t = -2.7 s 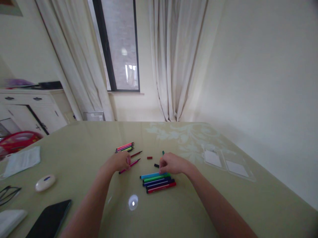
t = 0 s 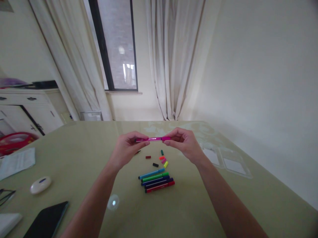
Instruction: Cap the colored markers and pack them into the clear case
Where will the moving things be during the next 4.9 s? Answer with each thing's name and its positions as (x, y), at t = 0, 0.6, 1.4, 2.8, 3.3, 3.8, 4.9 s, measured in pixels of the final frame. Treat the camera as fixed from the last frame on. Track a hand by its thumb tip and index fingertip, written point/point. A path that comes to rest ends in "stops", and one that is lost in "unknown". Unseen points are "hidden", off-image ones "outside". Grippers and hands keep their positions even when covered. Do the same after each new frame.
magenta marker: (152, 139) (155, 140) (151, 179) stops
black marker: hidden hidden (125, 151) (147, 143) (152, 141) (152, 147) (147, 170)
black marker cap: (156, 165) (156, 165) (155, 165) (163, 141) (163, 139) hidden hidden
brown marker: (133, 154) (133, 154) (133, 154) hidden hidden hidden (138, 144)
left hand: (150, 143)/(148, 140) (154, 144)/(152, 141) (122, 151)/(124, 150) (148, 143)/(149, 143) (150, 143)/(151, 141) (150, 146)/(150, 148) (139, 146)/(140, 146)
right hand: (165, 143)/(167, 139) (164, 145)/(167, 141) (156, 168)/(158, 169) (164, 143)/(160, 141) (164, 141)/(160, 138) (160, 150)/(158, 149) (156, 159)/(154, 160)

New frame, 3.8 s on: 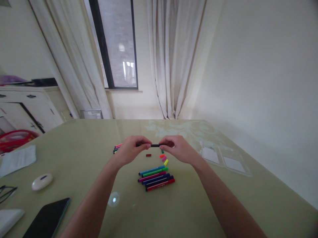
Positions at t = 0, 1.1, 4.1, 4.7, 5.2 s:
black marker: (153, 145) (148, 167) stops
brown marker: hidden (139, 142) (155, 155) (144, 166) (144, 166)
brown marker cap: (149, 155) hidden (162, 150) (155, 162) (155, 162)
yellow marker: hidden hidden hidden (125, 149) (144, 141)
yellow marker cap: (166, 162) (166, 162) (166, 162) (166, 163) (167, 150)
left hand: (151, 144)/(151, 146) (140, 144)/(141, 144) (139, 141)/(142, 139) (121, 150)/(122, 150) (142, 142)/(143, 143)
right hand: (161, 148)/(159, 147) (157, 157)/(155, 158) (157, 154)/(155, 153) (166, 162)/(163, 161) (168, 152)/(168, 152)

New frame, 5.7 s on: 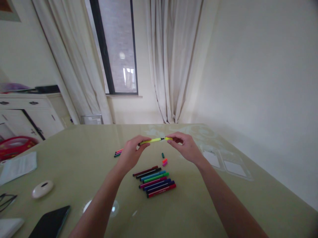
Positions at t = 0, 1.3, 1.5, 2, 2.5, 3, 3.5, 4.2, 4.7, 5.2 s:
yellow marker: (151, 141) (152, 155) (149, 168) (148, 178) stops
yellow marker cap: (168, 139) (164, 151) (159, 162) (159, 174) (159, 174) hidden hidden hidden hidden hidden
dark green marker: (118, 155) (118, 155) (118, 155) (126, 154) (140, 146) (152, 143) (153, 141) (150, 141) (153, 142) (155, 143)
dark green marker cap: (163, 155) (163, 155) (163, 155) (163, 155) (165, 157) (171, 136) (169, 138) (170, 138) (167, 140) (168, 140)
left hand: (150, 143)/(151, 141) (135, 136)/(138, 135) (119, 149)/(122, 148) (121, 157)/(122, 156) (143, 147)/(143, 146) (149, 145)/(150, 143) (148, 143)/(149, 141) (148, 142)/(148, 140) (151, 143)/(153, 141) (151, 143)/(154, 141)
right hand: (167, 140)/(165, 138) (161, 153)/(160, 152) (158, 166)/(157, 164) (167, 152)/(165, 153) (163, 158)/(163, 163) (172, 137)/(170, 132) (169, 140)/(169, 136) (167, 141)/(167, 134) (165, 142)/(165, 138) (165, 143)/(164, 139)

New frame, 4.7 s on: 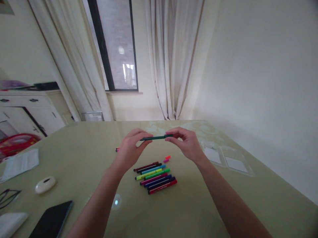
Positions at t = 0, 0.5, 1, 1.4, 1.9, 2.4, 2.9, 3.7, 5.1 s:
dark green marker: (154, 138) (155, 138) (155, 140) (152, 158) (149, 162) stops
dark green marker cap: (168, 136) (169, 137) (167, 139) (163, 154) (158, 159) stops
pink marker: (126, 146) (126, 146) (126, 146) (126, 146) (128, 150) (145, 143) (152, 138) (152, 137) (156, 137)
pink marker cap: (166, 161) (166, 161) (166, 161) (166, 161) (166, 161) (168, 158) (173, 136) (172, 133) (168, 135)
left hand: (152, 139)/(153, 137) (152, 139)/(155, 137) (151, 142)/(152, 140) (119, 149)/(122, 145) (123, 151)/(125, 152) (142, 143)/(144, 143) (148, 140)/(151, 138) (148, 139)/(151, 137) (152, 140)/(154, 138)
right hand: (166, 139)/(166, 134) (166, 139)/(164, 135) (163, 141)/(161, 139) (157, 156)/(155, 156) (169, 152)/(165, 152) (167, 159)/(167, 158) (170, 137)/(170, 136) (171, 134)/(173, 132) (166, 136)/(166, 134)

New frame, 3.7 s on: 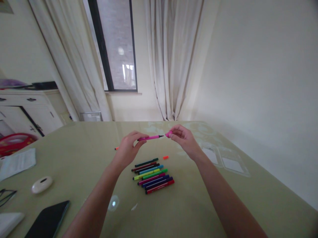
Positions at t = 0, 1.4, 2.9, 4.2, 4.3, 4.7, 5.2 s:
pink marker: (150, 138) (154, 138) (146, 166) stops
pink marker cap: (169, 134) (165, 135) (157, 163) stops
orange marker: (117, 149) (117, 149) (143, 136) (157, 137) (158, 137) (157, 138) (150, 145)
orange marker cap: (166, 157) (166, 157) (166, 142) (170, 137) (171, 136) (170, 137) (157, 142)
left hand: (146, 140)/(149, 138) (150, 140)/(151, 138) (142, 138)/(142, 134) (152, 141)/(151, 136) (153, 141)/(152, 136) (152, 139)/(151, 136) (152, 146)/(152, 147)
right hand: (168, 135)/(171, 132) (164, 137)/(164, 135) (164, 144)/(166, 143) (166, 139)/(168, 136) (167, 139)/(170, 135) (166, 140)/(168, 136) (177, 139)/(176, 133)

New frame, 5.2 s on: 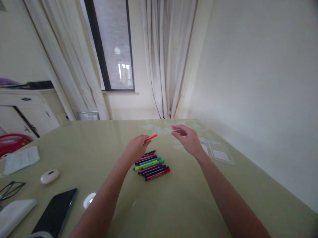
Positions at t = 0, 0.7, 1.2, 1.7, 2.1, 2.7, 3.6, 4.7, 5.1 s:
yellow marker: (146, 165) (152, 163) hidden hidden hidden (131, 165) stops
orange marker: (148, 139) hidden hidden hidden (127, 154) stops
orange marker cap: (155, 136) hidden hidden hidden (134, 148) stops
light blue marker: (150, 161) (153, 160) (146, 157) (140, 155) (135, 152) (130, 157) stops
bright green marker: (153, 165) (160, 163) (148, 159) (137, 155) (140, 153) (137, 155) stops
dark purple marker: (154, 171) (156, 171) hidden hidden hidden (145, 156) stops
dark blue marker: (157, 172) (157, 172) (148, 168) (141, 165) (144, 163) (165, 164) (161, 163) (161, 165) (161, 166)
red marker: (158, 175) (158, 175) (148, 166) (141, 160) (142, 160) (140, 167) stops
clear plastic case: (212, 152) (211, 152) (198, 153) (185, 157) (177, 161) (178, 165) stops
left hand: (150, 140)/(150, 142) (156, 162)/(147, 150) (151, 160)/(148, 155) (142, 157)/(132, 148) (142, 162)/(140, 163) (165, 168)/(160, 173) (160, 178)/(165, 171) (161, 180)/(164, 173) (161, 180)/(163, 176)
right hand: (172, 133)/(171, 128) (196, 153)/(197, 147) (186, 157)/(185, 154) (173, 165)/(171, 163) (166, 176)/(163, 172) (166, 163)/(165, 162) (160, 156)/(158, 152) (158, 162)/(157, 156) (158, 162)/(157, 157)

